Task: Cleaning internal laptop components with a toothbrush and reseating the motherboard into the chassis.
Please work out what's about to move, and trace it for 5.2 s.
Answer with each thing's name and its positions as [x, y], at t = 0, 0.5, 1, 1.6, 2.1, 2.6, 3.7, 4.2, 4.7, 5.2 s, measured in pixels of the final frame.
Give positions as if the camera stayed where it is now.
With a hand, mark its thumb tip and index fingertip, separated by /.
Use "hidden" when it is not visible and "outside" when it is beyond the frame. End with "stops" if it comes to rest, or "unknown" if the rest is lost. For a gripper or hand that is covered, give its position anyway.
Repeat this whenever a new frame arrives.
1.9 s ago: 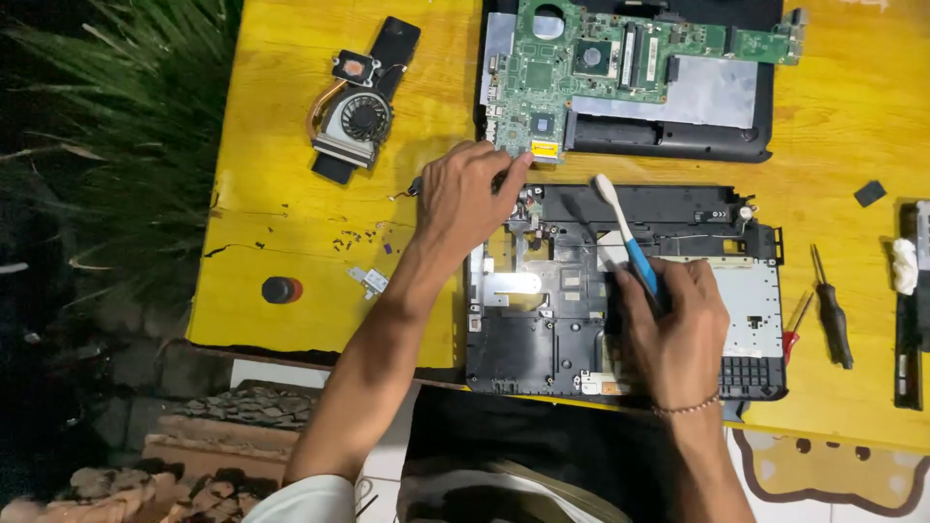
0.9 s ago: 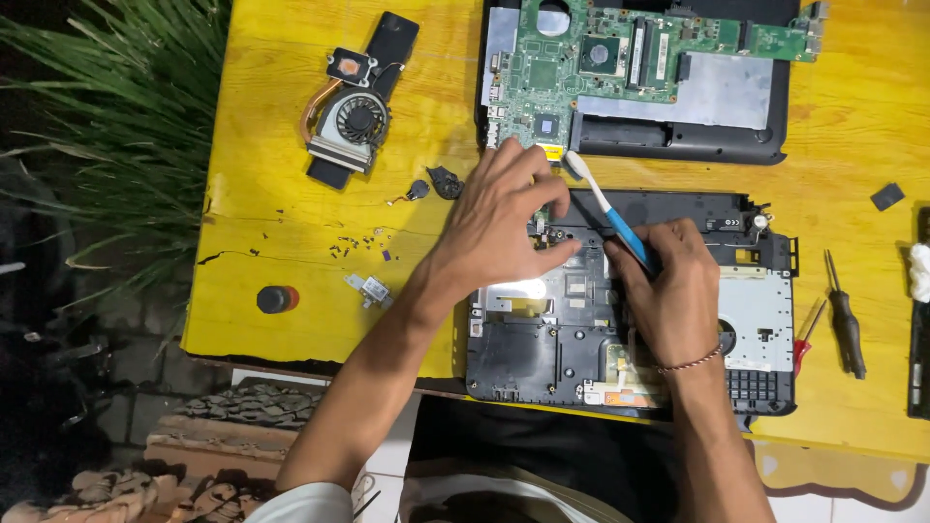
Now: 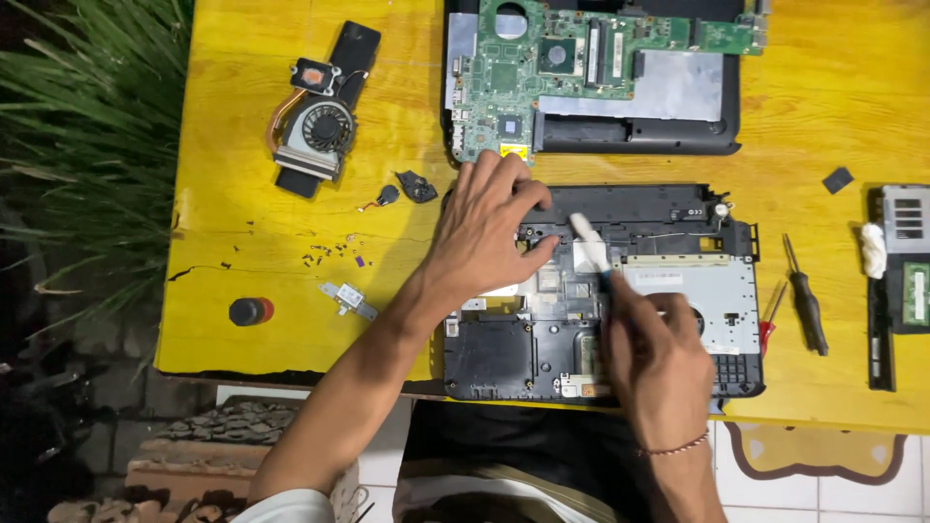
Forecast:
blue and white toothbrush: [606, 275] [678, 278] [699, 294] [677, 300] [746, 322] [696, 329] [695, 369] [693, 384] [717, 399] [772, 422]
left hand: [554, 240]/[540, 206] [556, 239]/[547, 219] [556, 236]/[546, 219] [559, 238]/[549, 221] [560, 236]/[548, 220] [565, 243]/[552, 221] [566, 241]/[548, 221] [564, 238]/[548, 222] [566, 238]/[552, 220] [568, 237]/[556, 217]
right hand: [618, 318]/[617, 275] [677, 308]/[685, 272] [698, 330]/[707, 292] [679, 337]/[687, 298] [739, 353]/[757, 322] [696, 376]/[707, 333] [703, 405]/[708, 370] [702, 424]/[711, 390] [720, 441]/[737, 405] [778, 454]/[791, 428]

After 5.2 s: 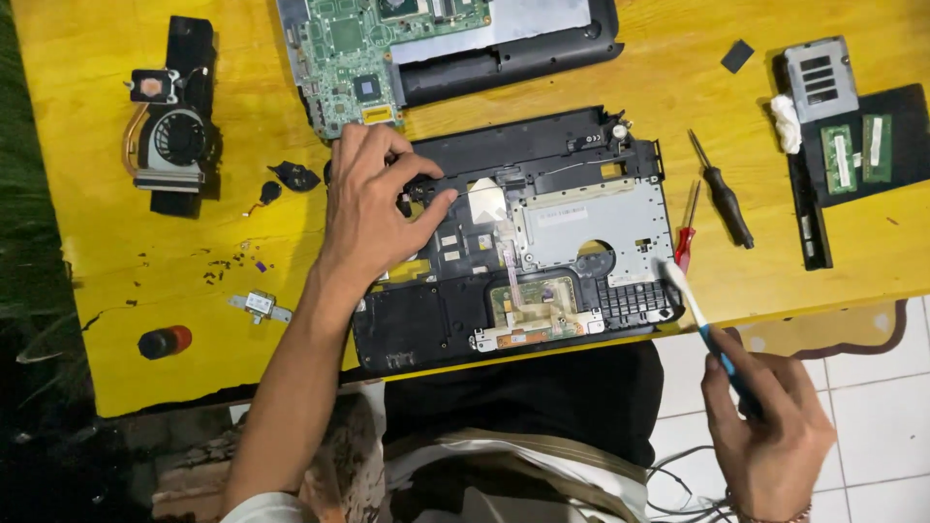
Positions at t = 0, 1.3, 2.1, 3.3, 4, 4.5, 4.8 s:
blue and white toothbrush: [705, 330] [711, 334] [723, 358] [736, 342] [735, 313] [698, 275] [669, 276]
right hand: [715, 361]/[722, 332] [722, 368]/[733, 337] [734, 393]/[743, 360] [771, 372]/[758, 343] [769, 335]/[754, 305] [738, 293]/[716, 268] [702, 296]/[681, 266]

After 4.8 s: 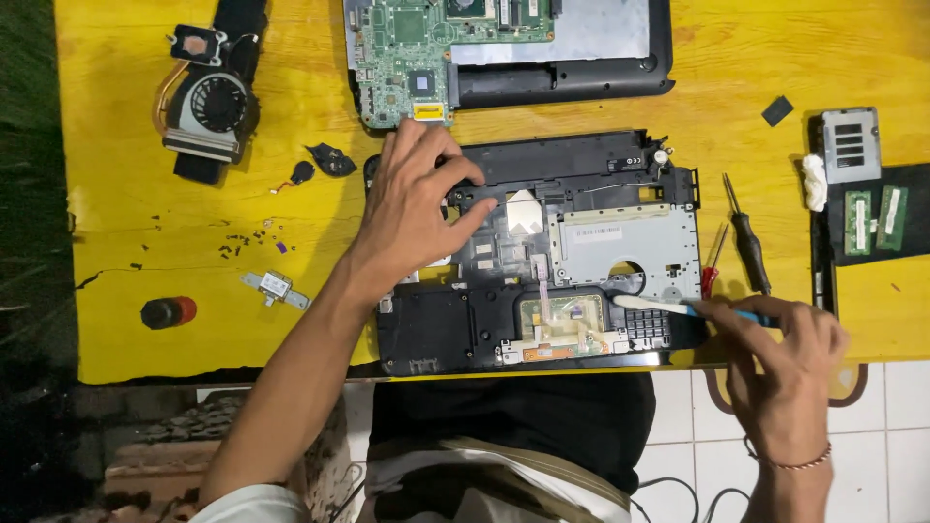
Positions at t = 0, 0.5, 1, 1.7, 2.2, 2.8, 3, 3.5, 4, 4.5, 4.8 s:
blue and white toothbrush: [692, 309] [727, 290] [695, 290] [622, 294] [687, 278] [714, 264] [710, 263] [730, 237] [718, 239] stops
right hand: [720, 333]/[707, 302] [776, 306]/[745, 285] [728, 304]/[712, 281] [647, 315]/[642, 285] [705, 294]/[703, 272] [727, 275]/[728, 264] [725, 279]/[724, 263] [741, 251]/[746, 235] [730, 250]/[735, 236] stops

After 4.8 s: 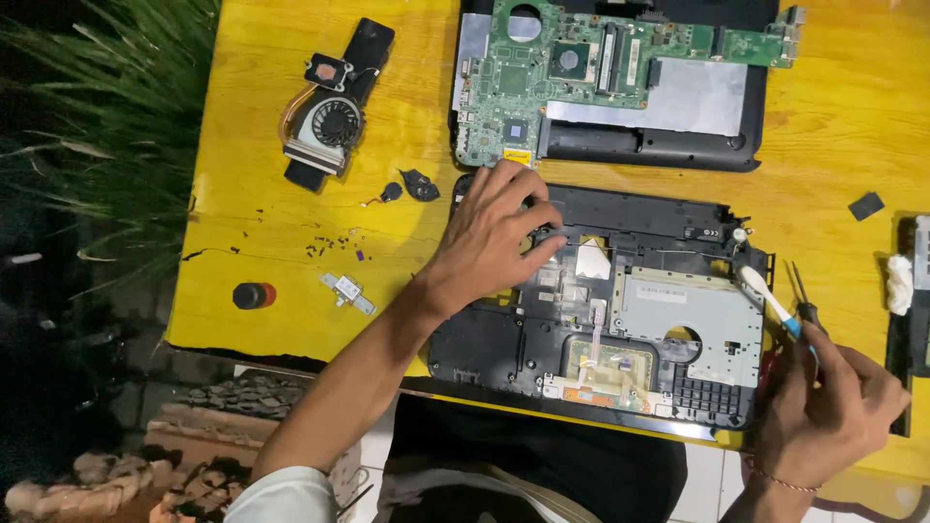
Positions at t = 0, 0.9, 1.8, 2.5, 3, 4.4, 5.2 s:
blue and white toothbrush: [789, 323] [790, 323] [783, 320] [634, 275] [633, 264] [620, 222] [594, 235]
left hand: [565, 241]/[552, 222] [568, 244]/[555, 222] [563, 236]/[561, 225] [557, 231]/[562, 230] [552, 233]/[554, 203] [546, 232]/[558, 160] [547, 234]/[549, 142]
right hand: [798, 339]/[811, 327] [800, 338]/[814, 325] [798, 339]/[804, 325] [664, 309]/[654, 276] [649, 300]/[650, 268] [660, 261]/[639, 233] [628, 273]/[602, 249]

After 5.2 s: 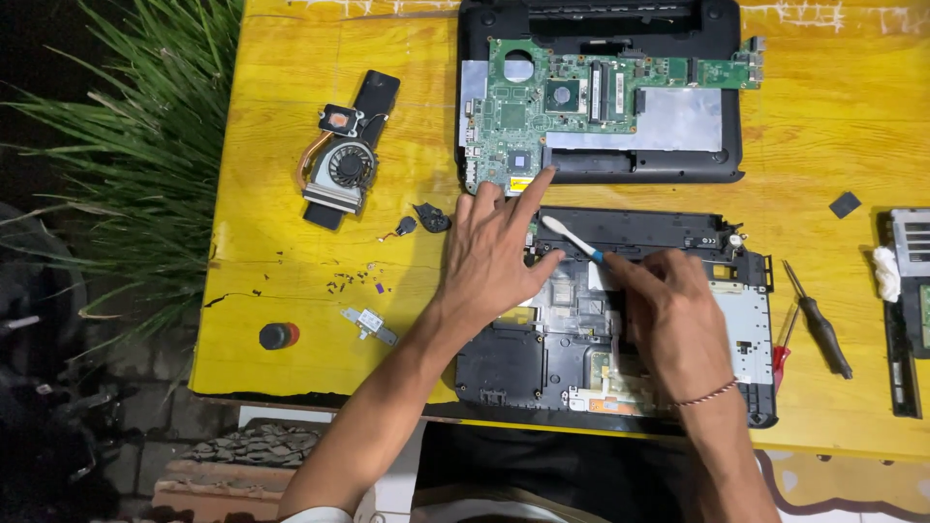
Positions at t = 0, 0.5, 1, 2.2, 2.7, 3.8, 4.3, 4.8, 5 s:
blue and white toothbrush: [596, 254] [629, 247] [674, 255] [774, 265] [761, 264] [788, 260] [799, 242] [808, 229] [795, 233]
left hand: [552, 256]/[548, 173] [560, 256]/[545, 171] [560, 257]/[542, 180] [560, 255]/[543, 188] stops
right hand: [631, 287]/[604, 266] [666, 276]/[648, 244] [700, 283]/[690, 254] [790, 304]/[789, 268] [780, 302]/[776, 266] [819, 285]/[813, 260] [844, 257]/[825, 237] [855, 243]/[834, 224] [839, 248]/[820, 230]

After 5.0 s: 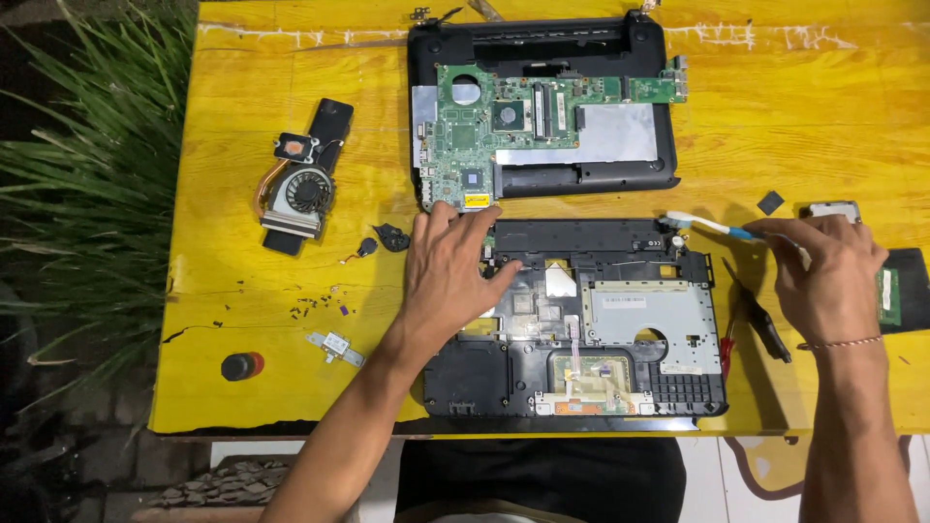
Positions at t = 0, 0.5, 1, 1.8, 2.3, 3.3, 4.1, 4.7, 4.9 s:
blue and white toothbrush: [734, 231] [743, 236] [740, 247] [724, 173] [732, 173] [710, 187] [707, 187] stops
right hand: [773, 242]/[755, 227] [784, 249]/[764, 231] [778, 266]/[763, 243] [714, 200]/[701, 222] [716, 197]/[697, 214] [692, 238]/[695, 222] [688, 236]/[695, 220] stops

